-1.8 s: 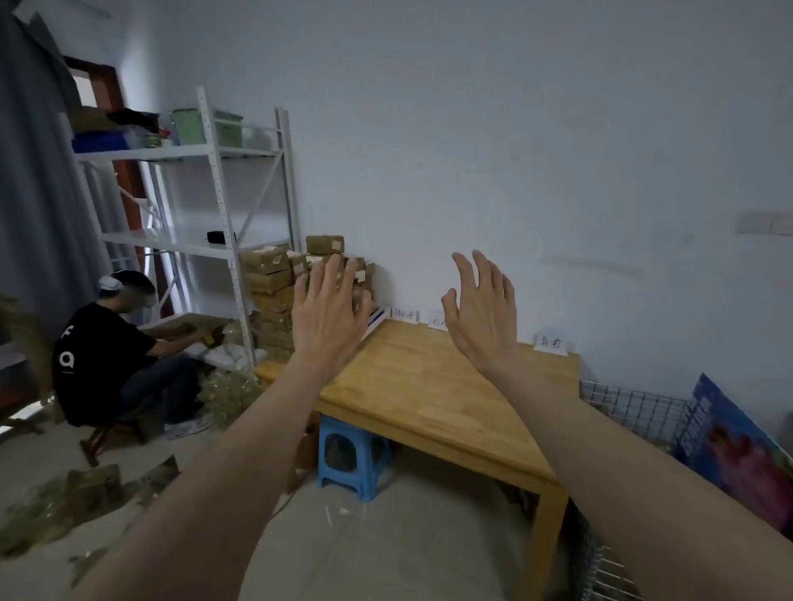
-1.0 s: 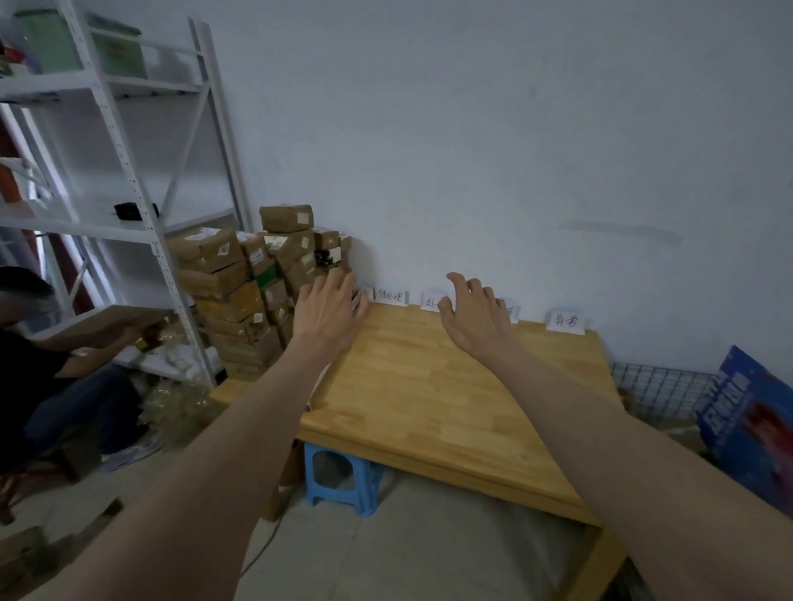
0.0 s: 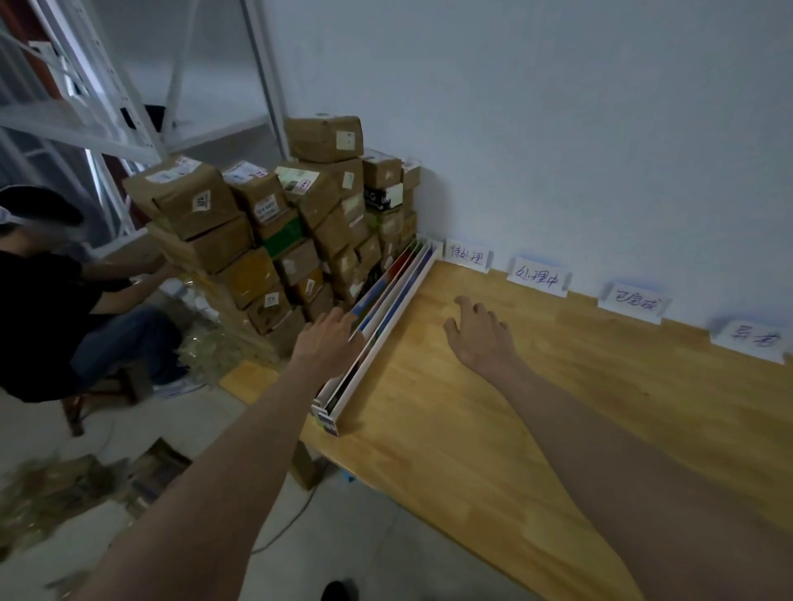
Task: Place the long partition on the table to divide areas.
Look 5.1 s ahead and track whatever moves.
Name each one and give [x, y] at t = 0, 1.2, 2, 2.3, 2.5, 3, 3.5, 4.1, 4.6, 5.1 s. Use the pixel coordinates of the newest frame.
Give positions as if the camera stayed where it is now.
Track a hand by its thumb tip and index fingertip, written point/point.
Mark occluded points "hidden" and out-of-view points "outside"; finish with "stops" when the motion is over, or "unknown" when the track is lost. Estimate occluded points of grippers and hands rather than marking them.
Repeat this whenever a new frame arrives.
long blue, red and green partition: [388, 328] [384, 326] [394, 333] [403, 336] [409, 336] [449, 341] [560, 401] [729, 461] outside outside
long white-backed partition: [383, 327] [383, 327] [380, 329] [381, 332] [382, 333] [386, 325] [467, 364] [585, 388] [632, 396] [664, 429]
left hand: [361, 328]/[355, 319] [362, 344]/[369, 340] [367, 344]/[369, 337] [368, 345]/[369, 338] [368, 349]/[369, 340] [374, 344]/[374, 334] [453, 393]/[452, 376] [570, 417]/[568, 398] [622, 419]/[619, 403] [673, 461]/[663, 440]
right hand: [450, 317]/[457, 300] [370, 343]/[379, 346] [381, 352]/[390, 349] [393, 354]/[402, 351] [400, 355]/[410, 352] [444, 365]/[452, 361] [555, 439]/[566, 427] [717, 497]/[733, 490] [792, 507]/outside outside

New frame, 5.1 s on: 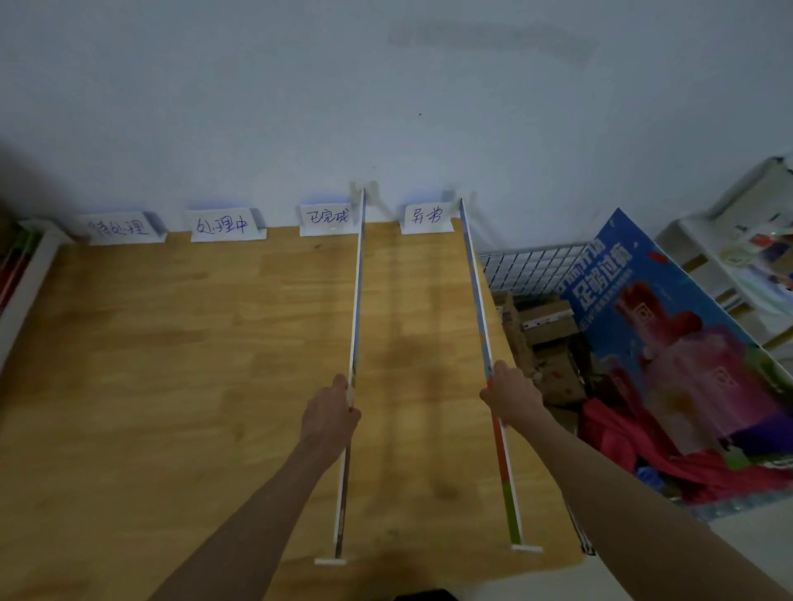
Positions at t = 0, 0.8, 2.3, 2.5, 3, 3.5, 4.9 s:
long blue, red and green partition: [487, 359] [494, 362] [499, 346] stops
long white-backed partition: [353, 366] [386, 372] [394, 362] stops
long blue, red and green partition: [25, 297] [25, 297] [25, 297] [25, 297] [25, 297] [25, 297] [16, 391]
left hand: [354, 407]/[344, 387] [395, 414]/[384, 398] [353, 358]/[333, 340] [287, 379]/[264, 357] [16, 496]/outside outside outside
right hand: [487, 388]/[494, 379] [502, 389]/[505, 379] [458, 328]/[462, 307] [403, 337]/[404, 309] [196, 404]/[203, 368] outside/[15, 413] outside

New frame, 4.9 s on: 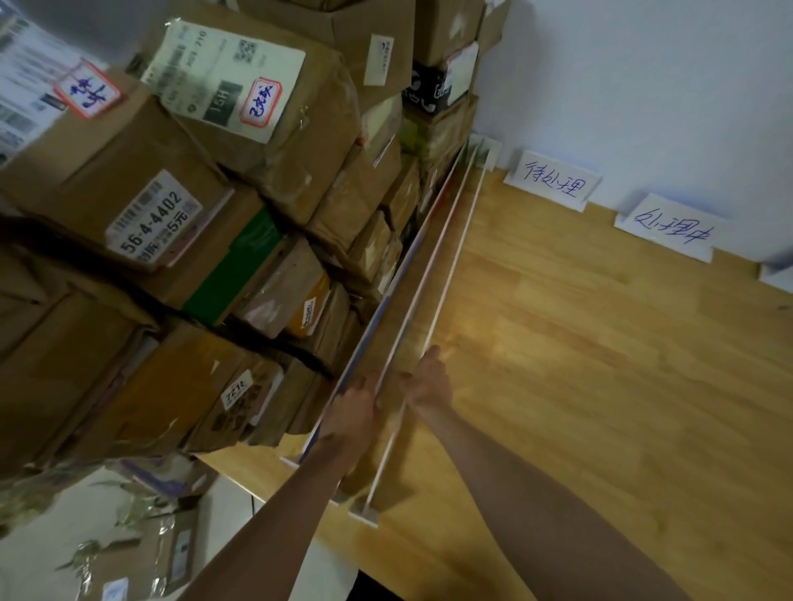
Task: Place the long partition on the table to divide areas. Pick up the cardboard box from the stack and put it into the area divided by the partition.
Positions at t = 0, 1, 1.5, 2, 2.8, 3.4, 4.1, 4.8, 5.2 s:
long blue, red and green partition: [434, 322] [496, 398] [635, 470] [760, 533] [723, 501] [713, 477] [714, 479] [708, 504] [708, 504]
long blue, pink and red partition: [406, 316] [412, 365] [483, 381] [554, 402] [546, 406] [548, 403] [541, 398] [546, 402] [546, 402]
left hand: [369, 401]/[378, 370] [375, 462]/[382, 426] [437, 498]/[446, 454] [523, 517]/[530, 476] [523, 498]/[528, 465] [525, 505]/[528, 466] [521, 506]/[520, 450] [552, 477]/[539, 433] [517, 464]/[484, 408]
right hand: [401, 370]/[426, 357] [495, 456]/[508, 434] [635, 551]/[660, 530] outside [725, 548]/[742, 529] [710, 541]/[722, 524] [688, 564]/[709, 544] [729, 548]/[749, 518] [697, 468]/[702, 417]

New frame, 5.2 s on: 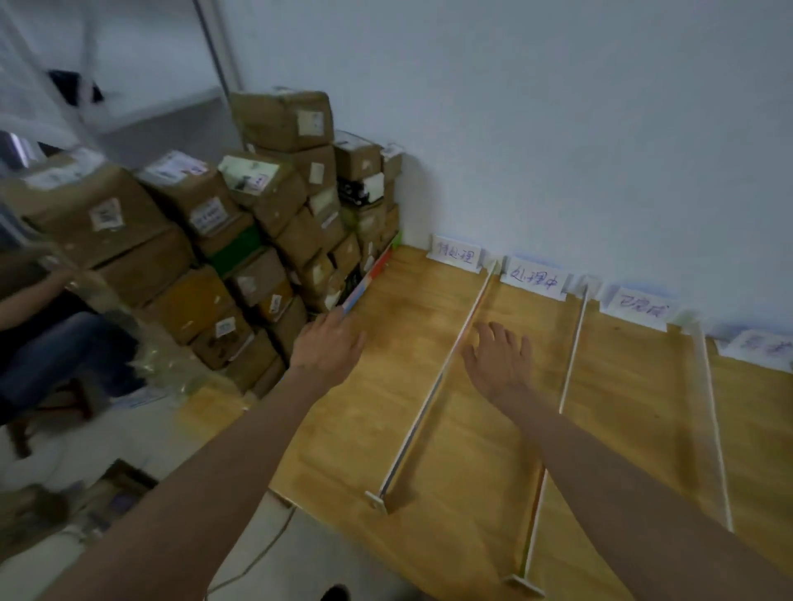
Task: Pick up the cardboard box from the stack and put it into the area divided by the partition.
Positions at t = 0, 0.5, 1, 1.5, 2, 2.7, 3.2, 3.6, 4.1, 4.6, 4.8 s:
cardboard box with white and yellow label: [84, 204] [84, 204] [91, 198] [73, 173] [190, 79] [558, 391] [773, 532] outside outside [787, 412] [766, 398]
left hand: [364, 331]/[354, 315] [239, 247]/[236, 232] [22, 151]/[15, 144] outside [128, 37]/[113, 28] [464, 338]/[469, 312] [642, 459]/[619, 427] [720, 427]/[693, 402] [729, 401]/[706, 385] [721, 385]/[702, 366] [714, 376]/[696, 357]
right hand: [468, 344]/[476, 325] [339, 257]/[351, 250] [122, 156]/[158, 151] [89, 134]/[108, 161] [219, 68]/[243, 110] [619, 419]/[607, 433] outside outside outside outside outside

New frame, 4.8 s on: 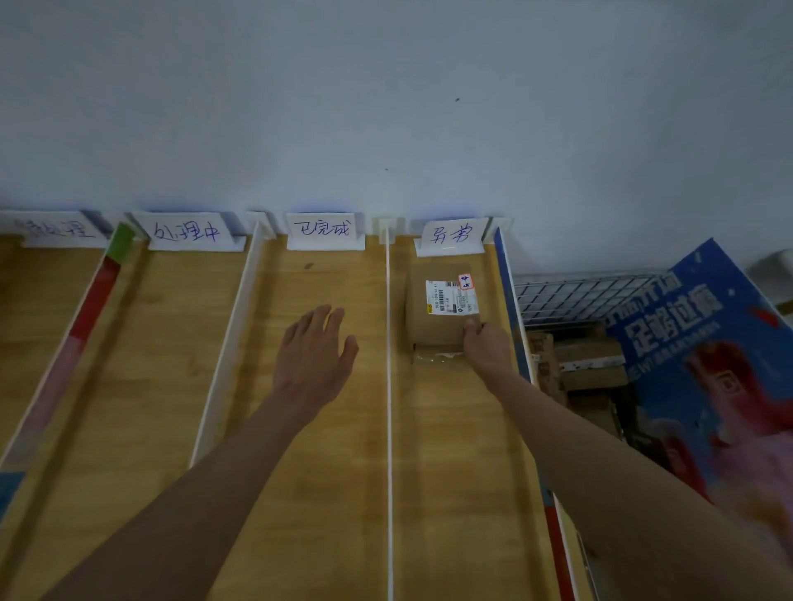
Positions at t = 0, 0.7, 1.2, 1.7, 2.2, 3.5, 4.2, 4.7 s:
cardboard box with white and yellow label: [444, 309] [423, 285] stops
left hand: [349, 335]/[338, 308] [309, 333]/[295, 306] outside outside unknown
right hand: [473, 316]/[471, 334] [432, 300]/[443, 276] [163, 391]/[191, 325] outside unknown

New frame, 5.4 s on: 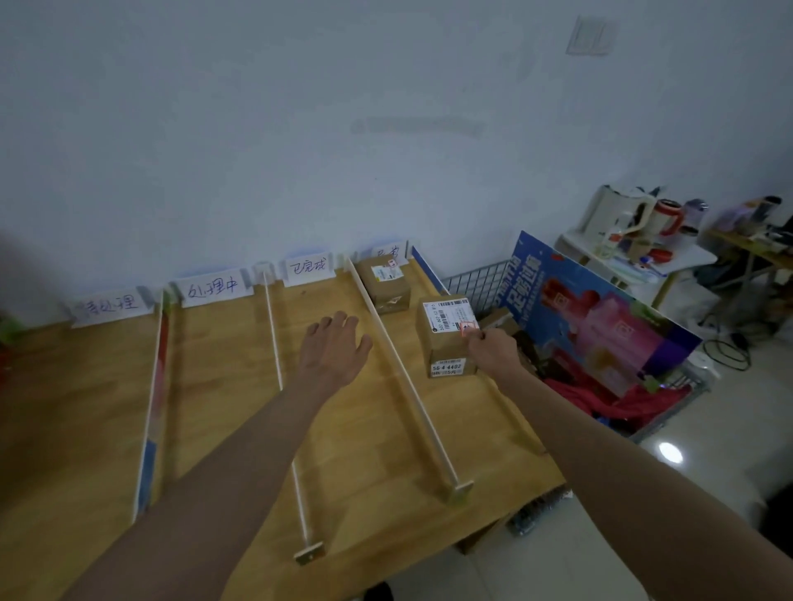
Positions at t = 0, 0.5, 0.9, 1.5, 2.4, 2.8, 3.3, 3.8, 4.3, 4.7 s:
small cardboard box with numbered sticker: [447, 336] [452, 294] [435, 276] [418, 280] [417, 267] [421, 276] [421, 276] hidden hidden hidden
left hand: [366, 333]/[354, 321] [389, 296]/[379, 290] [390, 286]/[380, 283] [388, 283]/[377, 280] [376, 275]/[364, 273] [317, 296]/[298, 291] [85, 435]/[57, 434] outside unknown
right hand: [466, 326]/[469, 345] [468, 281]/[470, 295] [451, 262]/[452, 277] [428, 261]/[433, 277] [421, 255]/[420, 248] [375, 263]/[370, 252] [205, 343]/[205, 326] outside outside outside

